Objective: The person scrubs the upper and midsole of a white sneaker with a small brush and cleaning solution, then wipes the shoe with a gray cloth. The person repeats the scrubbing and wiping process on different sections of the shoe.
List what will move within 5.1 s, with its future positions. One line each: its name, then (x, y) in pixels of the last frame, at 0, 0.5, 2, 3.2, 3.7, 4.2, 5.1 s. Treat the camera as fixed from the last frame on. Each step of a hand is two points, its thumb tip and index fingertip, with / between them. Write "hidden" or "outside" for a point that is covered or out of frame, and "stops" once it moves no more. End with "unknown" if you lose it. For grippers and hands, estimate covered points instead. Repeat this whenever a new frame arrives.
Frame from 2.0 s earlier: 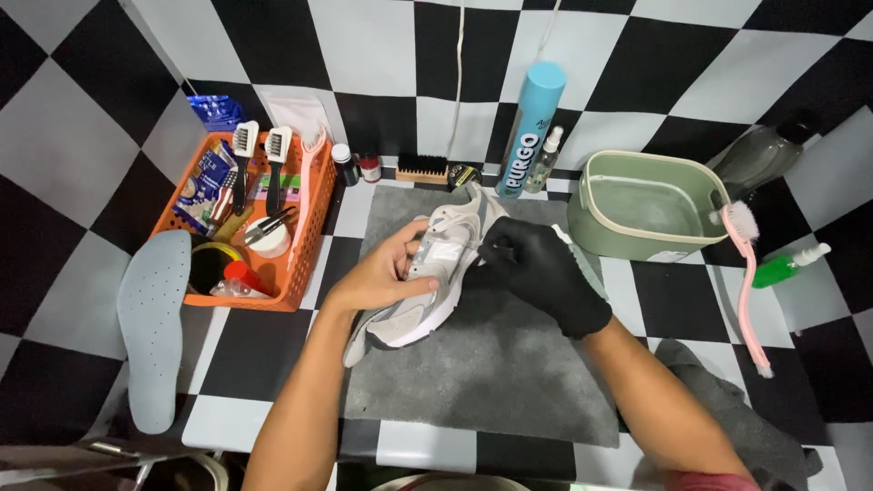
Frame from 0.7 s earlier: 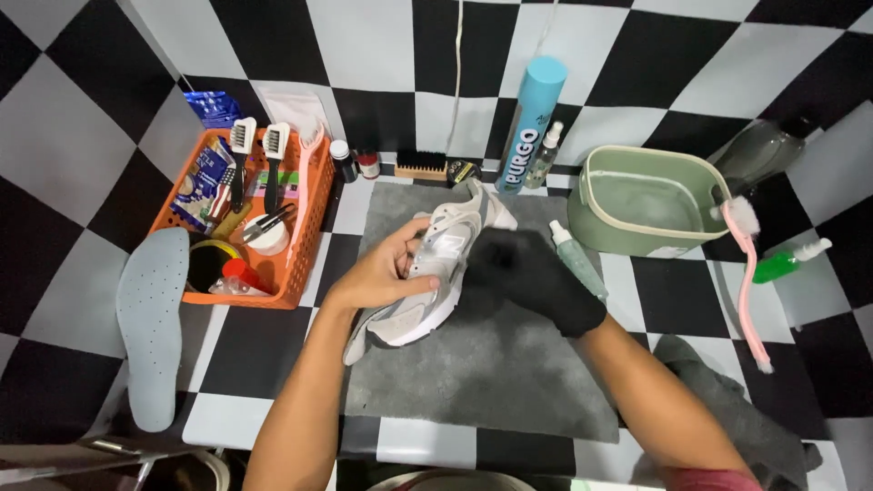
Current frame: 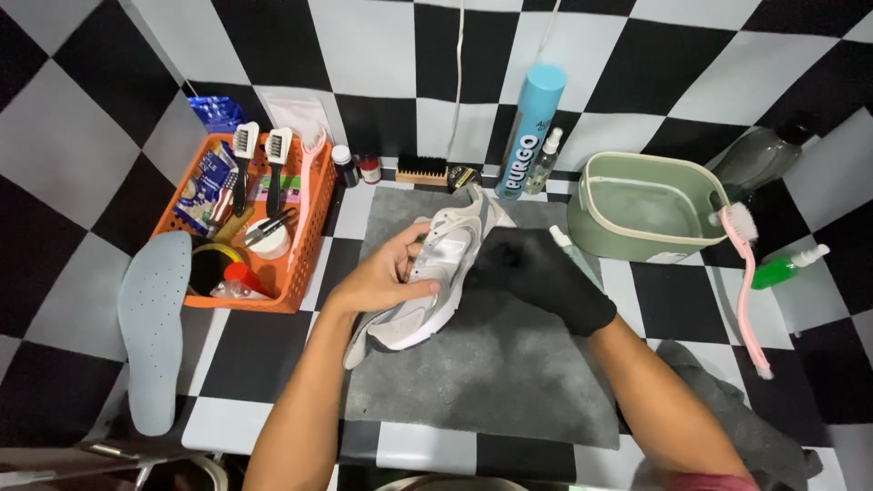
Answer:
small toothbrush-style brush: (473, 263) (475, 263) (470, 264) (474, 261) (470, 269) (471, 265) (489, 247)

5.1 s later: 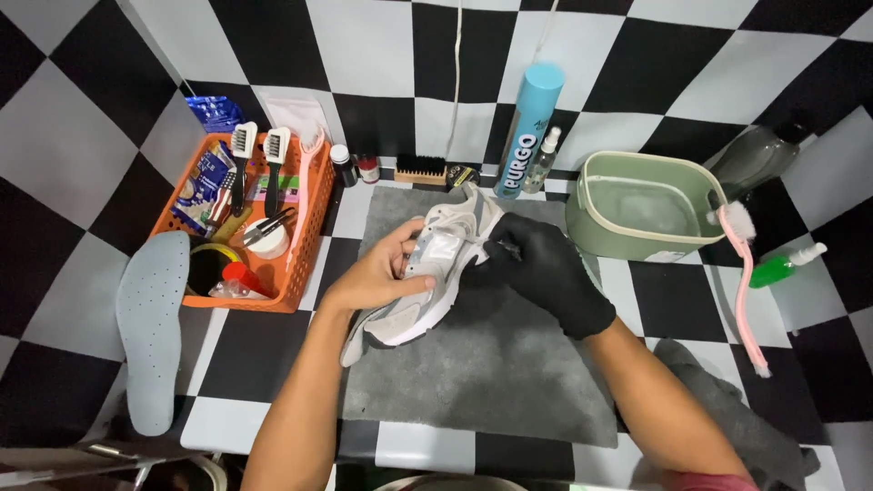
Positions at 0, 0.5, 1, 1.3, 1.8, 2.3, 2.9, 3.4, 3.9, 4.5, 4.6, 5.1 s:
small toothbrush-style brush: (486, 245) (485, 249) (484, 245) (478, 260) (475, 259) (479, 260) (466, 268) (468, 263) (473, 262) (476, 259) (467, 264) (465, 265)
right hand: (484, 254)/(486, 250) (484, 258)/(486, 255) (476, 257)/(485, 255) (478, 258)/(483, 260) (477, 260)/(481, 257) (476, 257)/(481, 253) (473, 261)/(477, 263) (474, 263)/(482, 262) (473, 263)/(484, 259) (477, 255)/(481, 255) (472, 264)/(476, 264) (472, 267)/(474, 265)

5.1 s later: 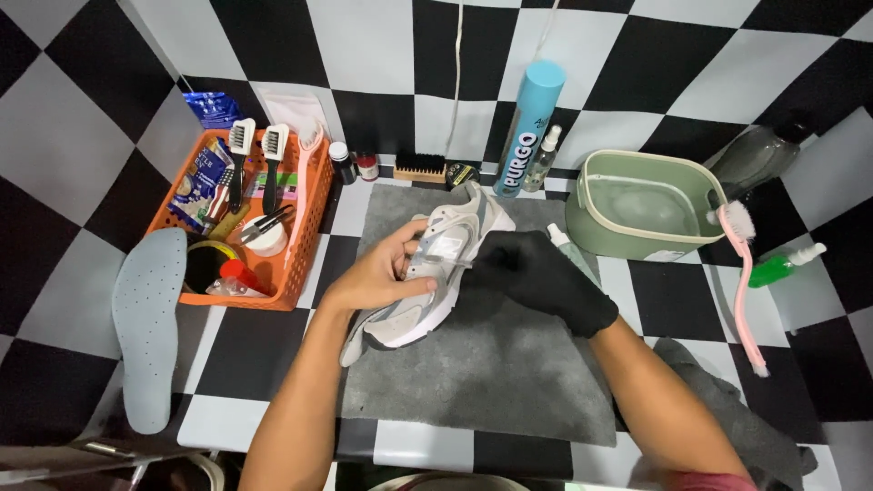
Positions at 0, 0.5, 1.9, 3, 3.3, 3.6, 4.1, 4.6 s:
small toothbrush-style brush: (465, 266) (462, 266) (474, 262) (473, 252) (472, 249) (471, 252) (467, 259) (462, 261)

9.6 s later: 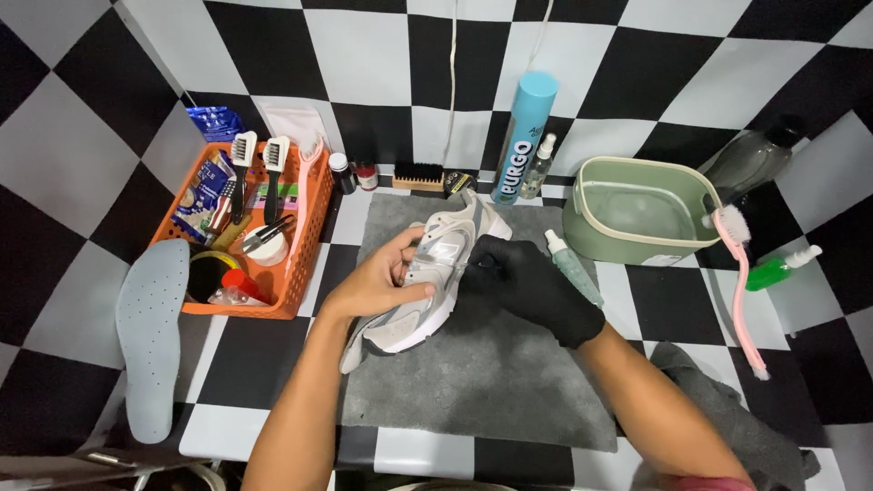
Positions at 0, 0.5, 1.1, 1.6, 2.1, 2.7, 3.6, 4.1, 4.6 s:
small toothbrush-style brush: (461, 266) (460, 269) (461, 269) (466, 263) (470, 259) (497, 247) (638, 192) (632, 193) (465, 272)
right hand: (464, 273)/(465, 272) (461, 273)/(466, 272) (457, 274)/(465, 274) (462, 271)/(468, 270) (468, 269)/(475, 264) (508, 258)/(504, 249) (648, 191)/(646, 194) (646, 199)/(652, 214) (481, 267)/(470, 260)

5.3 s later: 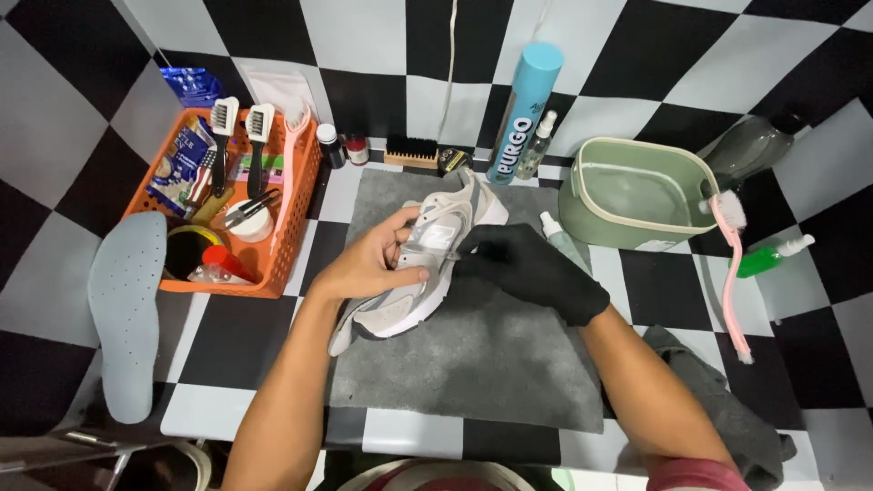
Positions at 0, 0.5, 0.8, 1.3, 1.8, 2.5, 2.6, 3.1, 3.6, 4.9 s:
small toothbrush-style brush: (457, 255) (462, 257) (477, 239) (478, 235) (472, 243) (464, 248) (470, 247) (470, 256) (454, 247) (457, 251)
right hand: (461, 259)/(455, 251) (474, 255)/(470, 249) (481, 254)/(472, 248) (481, 250)/(473, 249) (490, 249)/(481, 246) (482, 254)/(478, 252) (488, 251)/(482, 249) (491, 252)/(485, 256) (469, 257)/(466, 254) (473, 262)/(465, 254)

